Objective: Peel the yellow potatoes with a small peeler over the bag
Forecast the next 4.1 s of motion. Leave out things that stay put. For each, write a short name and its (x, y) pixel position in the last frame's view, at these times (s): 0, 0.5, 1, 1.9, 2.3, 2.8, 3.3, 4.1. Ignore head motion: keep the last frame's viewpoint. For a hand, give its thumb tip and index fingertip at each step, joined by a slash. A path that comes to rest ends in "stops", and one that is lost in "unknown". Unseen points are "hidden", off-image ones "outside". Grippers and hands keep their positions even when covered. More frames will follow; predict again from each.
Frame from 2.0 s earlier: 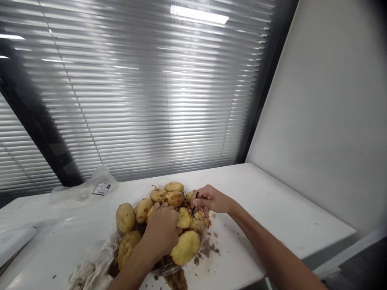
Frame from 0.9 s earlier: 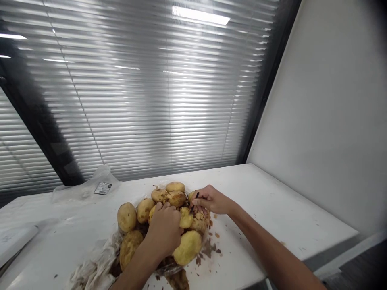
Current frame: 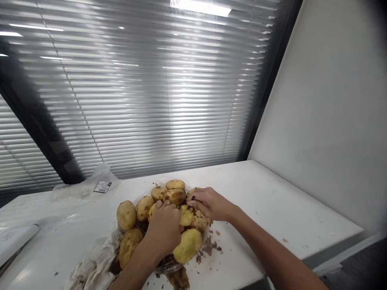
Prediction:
small black peeler: (193, 202) (192, 205) (190, 209) (191, 207) (190, 202) (188, 208) (185, 206) (185, 201)

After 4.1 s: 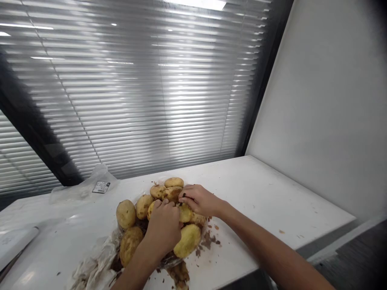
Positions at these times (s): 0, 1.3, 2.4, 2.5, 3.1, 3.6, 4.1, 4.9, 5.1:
small black peeler: (184, 198) (195, 191) (196, 191) (196, 191) (197, 191) (189, 200) (188, 203) (188, 213) (188, 211)
left hand: (180, 222)/(178, 224) (179, 228)/(173, 224) (177, 229)/(172, 222) (176, 226)/(172, 219) (203, 220)/(196, 220) (196, 230)/(194, 223) (198, 235)/(197, 228) (207, 239)/(204, 230) (211, 228)/(206, 221)
right hand: (182, 202)/(181, 207) (193, 191)/(189, 195) (196, 191)/(193, 195) (196, 191)/(193, 195) (197, 188)/(194, 193) (188, 199)/(187, 205) (187, 203)/(186, 208) (186, 211)/(185, 218) (187, 209)/(186, 216)

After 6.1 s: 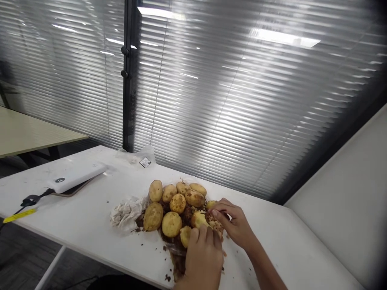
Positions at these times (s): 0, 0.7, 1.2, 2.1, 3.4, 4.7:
small black peeler: (216, 212) (209, 215) (207, 214) (213, 209) (219, 206) (210, 210)
left hand: (218, 239)/(214, 232) (222, 241)/(216, 230) (215, 235)/(215, 234) (214, 236)/(213, 235) (211, 234)/(213, 232) (210, 232)/(214, 236)
right hand: (213, 212)/(212, 218) (210, 214)/(207, 220) (209, 213)/(207, 219) (212, 208)/(208, 213) (214, 204)/(209, 208) (211, 206)/(208, 211)

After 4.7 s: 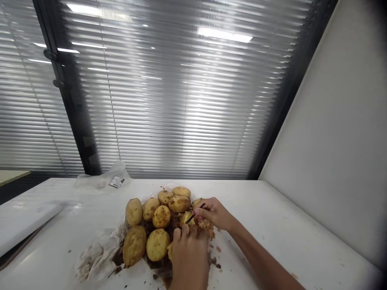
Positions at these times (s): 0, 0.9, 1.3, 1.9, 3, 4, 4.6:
small black peeler: (195, 213) (197, 212) (196, 211) (197, 208) (198, 206) (200, 206) (197, 209)
right hand: (194, 210)/(193, 215) (196, 210)/(193, 214) (195, 211)/(193, 215) (196, 207)/(193, 212) stops

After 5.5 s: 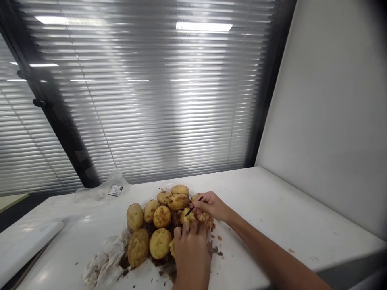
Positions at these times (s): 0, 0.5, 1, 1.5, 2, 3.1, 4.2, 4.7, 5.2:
small black peeler: (194, 207) (194, 202) (196, 204) (198, 199) (197, 212) (193, 212) (194, 206) (192, 215) (192, 210)
right hand: (192, 204)/(192, 209) (193, 198)/(192, 203) (195, 199)/(194, 206) (196, 198)/(194, 202) (195, 210)/(196, 215) (196, 209)/(195, 216) (196, 205)/(193, 211) (195, 210)/(194, 218) (195, 207)/(194, 214)

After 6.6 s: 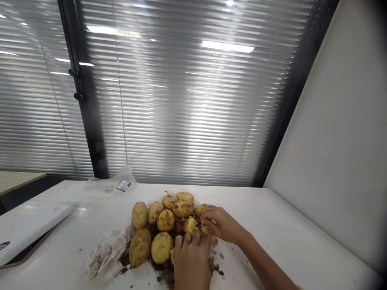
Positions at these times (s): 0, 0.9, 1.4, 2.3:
small black peeler: (200, 222) (202, 215) (196, 225) (200, 214)
right hand: (203, 217)/(201, 225) (205, 214)/(203, 221) (200, 220)/(199, 228) (203, 212)/(198, 216)

